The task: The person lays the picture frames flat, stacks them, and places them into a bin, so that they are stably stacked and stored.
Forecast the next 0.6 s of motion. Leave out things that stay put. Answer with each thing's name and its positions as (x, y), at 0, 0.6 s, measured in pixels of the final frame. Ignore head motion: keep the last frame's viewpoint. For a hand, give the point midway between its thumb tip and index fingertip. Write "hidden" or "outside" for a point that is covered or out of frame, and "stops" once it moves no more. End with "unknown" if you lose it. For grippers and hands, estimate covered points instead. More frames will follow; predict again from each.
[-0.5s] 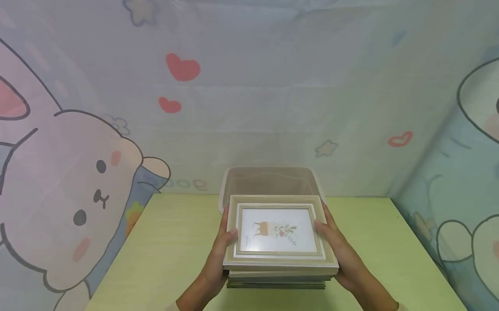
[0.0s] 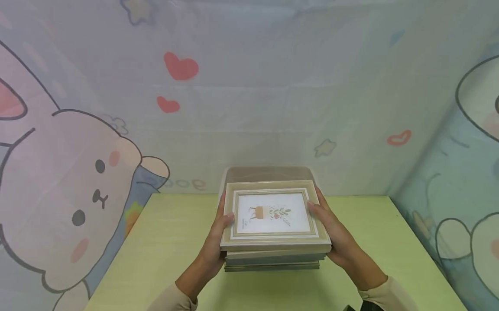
stack of picture frames: (273, 221) (269, 207)
left hand: (229, 197) (225, 185)
right hand: (306, 189) (301, 178)

